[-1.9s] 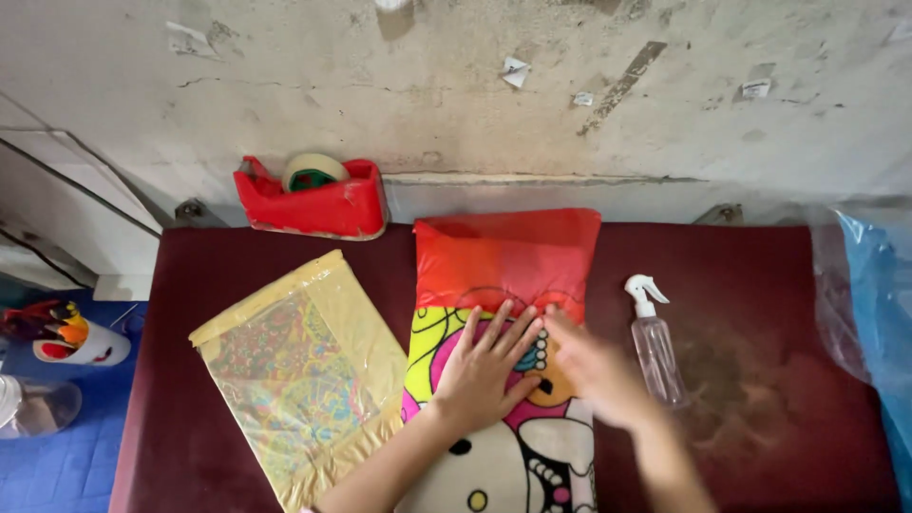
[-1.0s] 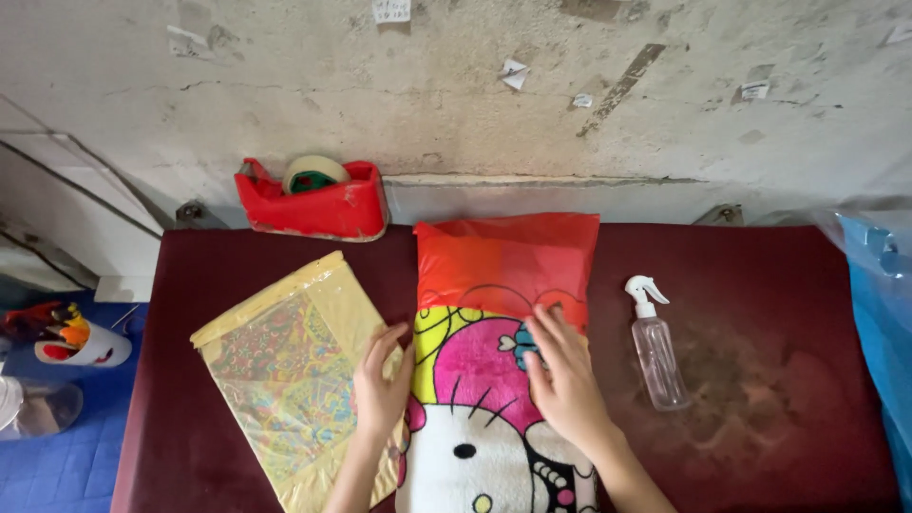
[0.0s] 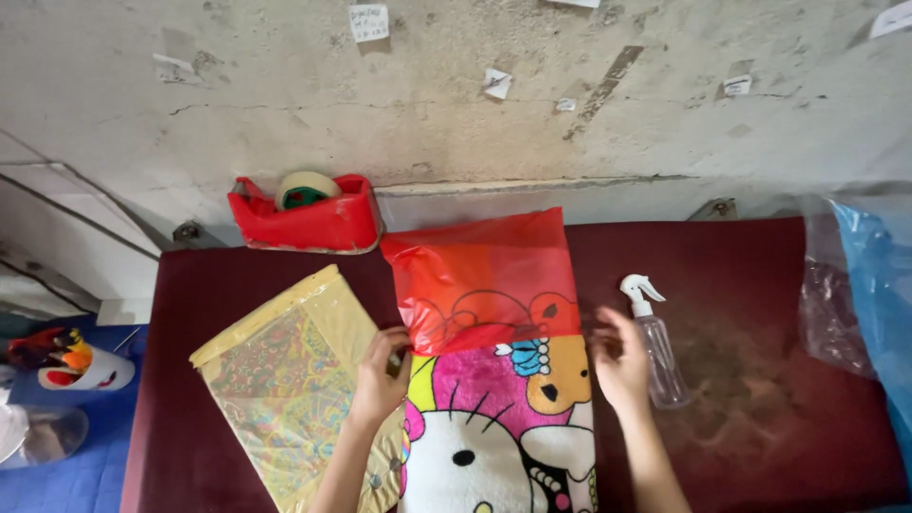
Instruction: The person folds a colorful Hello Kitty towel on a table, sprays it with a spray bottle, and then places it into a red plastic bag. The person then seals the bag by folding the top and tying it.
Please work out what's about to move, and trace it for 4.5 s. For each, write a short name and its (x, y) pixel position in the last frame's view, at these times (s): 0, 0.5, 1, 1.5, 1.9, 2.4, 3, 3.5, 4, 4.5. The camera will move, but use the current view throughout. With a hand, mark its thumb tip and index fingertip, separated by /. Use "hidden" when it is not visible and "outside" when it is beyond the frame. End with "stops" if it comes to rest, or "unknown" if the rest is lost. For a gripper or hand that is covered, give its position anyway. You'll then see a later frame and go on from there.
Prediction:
Hello Kitty towel: (499, 413) (499, 411) (502, 418) (502, 420) (468, 389) (465, 393) (519, 410) (478, 430) (491, 427) (504, 463)
red plastic bag: (484, 282) (493, 286) (497, 292) (495, 281) (474, 276) (494, 283) (500, 286) (480, 300) (479, 295) (492, 334)
left hand: (408, 353)/(407, 340) (413, 343)/(408, 336) (422, 355)/(425, 342) (423, 358)/(429, 339) (568, 436)/(560, 371) (546, 428)/(544, 380) (403, 338)/(403, 323) (401, 377)/(401, 361) (404, 357)/(407, 340) (413, 420)/(411, 407)
right hand: (591, 338)/(591, 318) (582, 354)/(589, 351) (575, 367)/(575, 362) (583, 359)/(577, 352) (571, 349)/(570, 338) (570, 379)/(571, 368) (444, 405)/(443, 365) (495, 406)/(487, 381) (560, 378)/(568, 335) (579, 428)/(579, 404)

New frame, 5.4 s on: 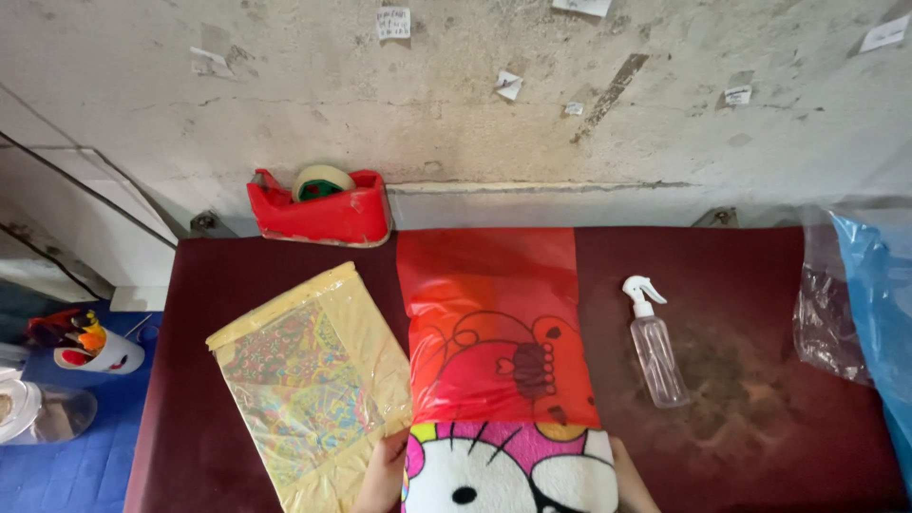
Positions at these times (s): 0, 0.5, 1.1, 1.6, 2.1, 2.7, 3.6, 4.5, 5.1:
Hello Kitty towel: (509, 463) (509, 465) (503, 463) (503, 409) (482, 401) (505, 406) (475, 394) (509, 423) (506, 420)
red plastic bag: (496, 331) (497, 327) (491, 320) (487, 274) (490, 275) (492, 271) (490, 249) (492, 277) (500, 267)
clear spray bottle: (656, 349) (656, 349) (656, 349) (656, 349) (656, 349) (656, 349) (656, 349) (656, 349) (634, 410)
left hand: (423, 439)/(433, 428) (403, 426)/(406, 416) (416, 421)/(421, 399) (403, 366)/(400, 353) (575, 431)/(561, 369) (454, 391)/(426, 343) (556, 454)/(557, 414) (494, 405)/(504, 370) (500, 339)/(503, 332)
right hand: (582, 443)/(575, 428) (601, 429)/(608, 419) (578, 409)/(570, 394) (564, 361)/(557, 353) (585, 375)/(590, 363) (579, 369)/(555, 359) (571, 385)/(573, 359) (589, 377)/(598, 343) (612, 413)/(626, 365)

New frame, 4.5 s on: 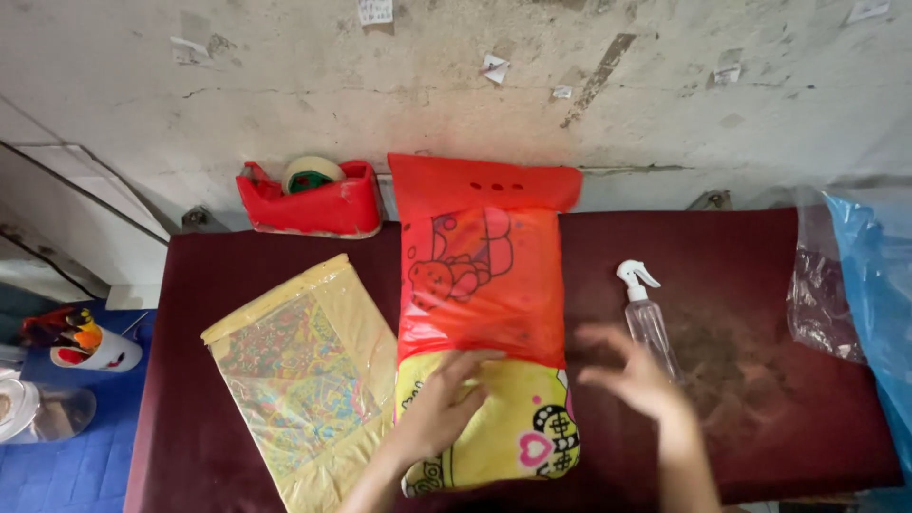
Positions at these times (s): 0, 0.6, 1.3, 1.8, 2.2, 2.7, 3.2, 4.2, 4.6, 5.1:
Hello Kitty towel: (499, 406) (495, 403) (496, 403) (502, 406) (488, 406) (488, 419) (493, 496) (500, 131) (501, 74) (519, 24)
red plastic bag: (482, 261) (488, 250) (489, 245) (483, 251) (482, 255) (481, 265) (493, 366) (485, 280) (458, 257) (466, 236)
clear spray bottle: (648, 328) (622, 391) (578, 473) (641, 351) (643, 363) stops
left hand: (484, 388)/(493, 354) (489, 322)/(492, 316) (485, 327)/(496, 313) (483, 397)/(501, 366) (396, 370)/(407, 341) (402, 366)/(390, 362) (407, 501)/(396, 499) (311, 118)/(317, 90) outside outside
right hand: (581, 360)/(591, 327) (602, 395)/(615, 347) (557, 476)/(565, 412) (593, 332)/(611, 296) (562, 365)/(565, 344) (547, 385)/(553, 348) (589, 486)/(577, 472) (704, 119)/(720, 149) (773, 57)/(801, 78) outside/(841, 48)

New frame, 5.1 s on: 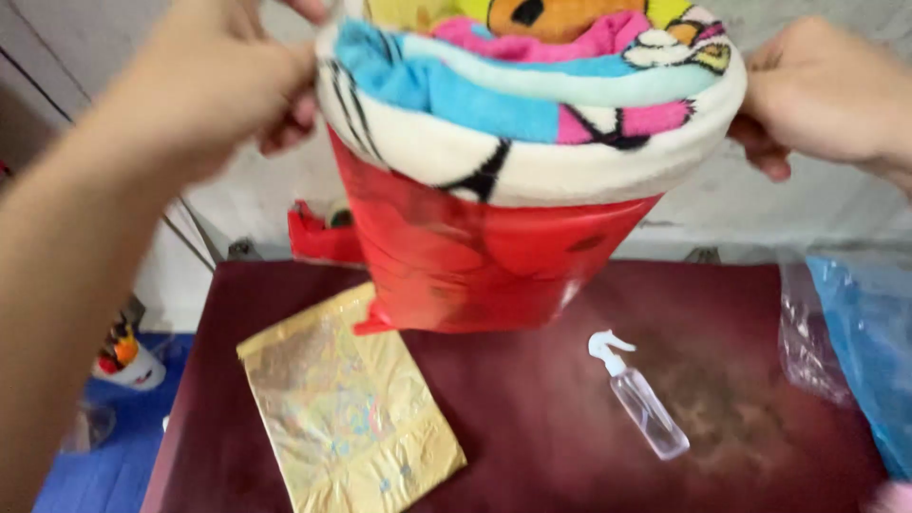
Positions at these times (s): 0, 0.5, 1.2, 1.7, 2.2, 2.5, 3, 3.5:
Hello Kitty towel: (527, 114) (527, 334) (492, 292) (509, 282) (502, 278) (513, 303) (524, 362) (486, 449)
red plastic bag: (484, 256) (423, 390) (399, 392) (433, 399) (426, 409) (363, 342) (385, 365) (481, 291)
left hand: (321, 38)/(307, 51) (481, 220)/(486, 208) (474, 426)/(456, 369) (297, 478)/(323, 462) (278, 510)/(280, 511) (181, 336)/(144, 340) (336, 454)/(316, 439) (429, 315)/(400, 279)
right hand: (710, 91)/(748, 140) (560, 406)/(562, 423) (500, 341)/(500, 338) (549, 311)/(545, 311) (552, 299)/(549, 300) (537, 347)/(533, 348) (523, 307)/(505, 279) (565, 417)/(562, 401)

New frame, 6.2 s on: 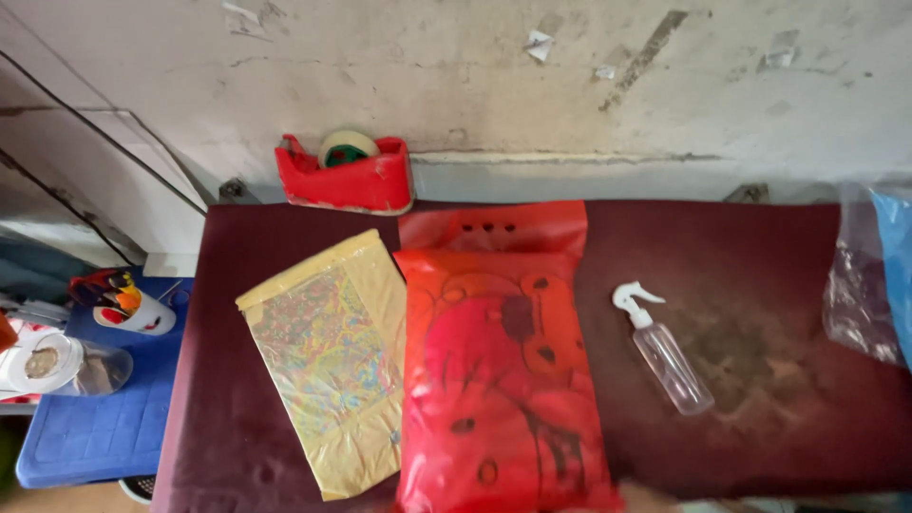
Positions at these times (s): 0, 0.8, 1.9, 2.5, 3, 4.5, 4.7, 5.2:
Hello Kitty towel: (499, 406) (563, 240) (567, 241) (595, 236) (600, 254) (629, 354) (598, 306) (647, 259)
red plastic bag: (499, 368) (507, 358) (542, 363) (529, 370) (549, 436) (545, 321) (553, 349) (589, 362)
left hand: (370, 479)/(359, 476) (406, 296)/(399, 278) (560, 424)/(572, 388) (614, 348)/(676, 299) (661, 378)/(705, 303) (606, 502)/(560, 469) outside/(627, 473) (683, 425)/(651, 410)

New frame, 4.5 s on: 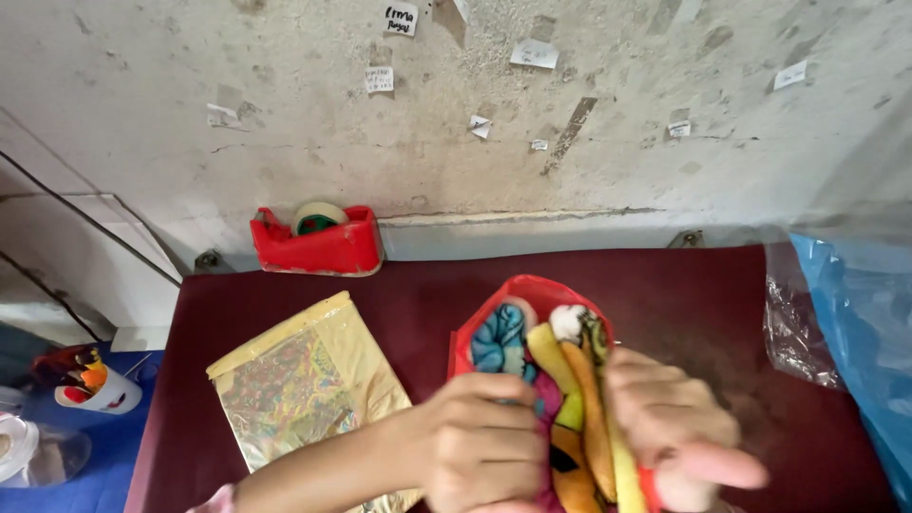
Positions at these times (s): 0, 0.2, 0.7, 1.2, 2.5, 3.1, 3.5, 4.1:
Hello Kitty towel: (556, 378) (527, 340) (549, 301) (753, 398) (400, 381) (386, 382) (399, 382) (402, 376)
red plastic bag: (492, 356) (496, 376) (516, 380) (636, 416) (365, 387) (365, 382) (373, 389) (375, 379)
left hand: (541, 496)/(507, 475) (589, 499)/(559, 475) (583, 421)/(563, 414) (468, 375)/(469, 369) (315, 389)/(275, 363) (295, 343)/(266, 321) (212, 377)/(216, 386) (222, 330)/(203, 321)
right hand: (752, 478)/(669, 448) (628, 443)/(599, 445) (646, 467)/(552, 406) (861, 329)/(712, 367) (551, 255)/(524, 253) (402, 363)/(403, 319) (504, 323)/(521, 316) (498, 286)/(506, 309)

